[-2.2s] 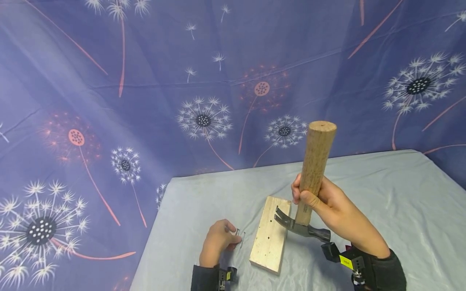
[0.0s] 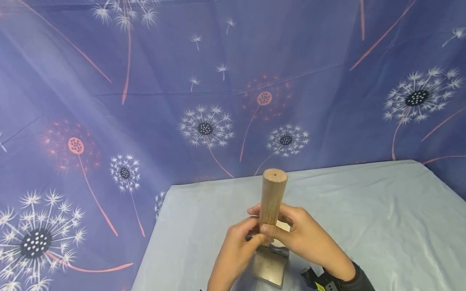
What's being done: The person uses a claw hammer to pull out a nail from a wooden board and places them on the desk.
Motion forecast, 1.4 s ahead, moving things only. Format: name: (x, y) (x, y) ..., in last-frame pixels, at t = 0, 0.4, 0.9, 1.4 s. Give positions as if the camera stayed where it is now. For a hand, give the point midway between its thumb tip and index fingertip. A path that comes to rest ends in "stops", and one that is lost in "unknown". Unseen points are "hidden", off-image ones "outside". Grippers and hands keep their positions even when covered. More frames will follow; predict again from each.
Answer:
claw hammer with wooden handle: (269, 217) (269, 215) (230, 218) (216, 234)
left hand: (274, 234) (272, 233) (239, 226) (223, 242)
right hand: (260, 222) (262, 219) (285, 200) (308, 190)

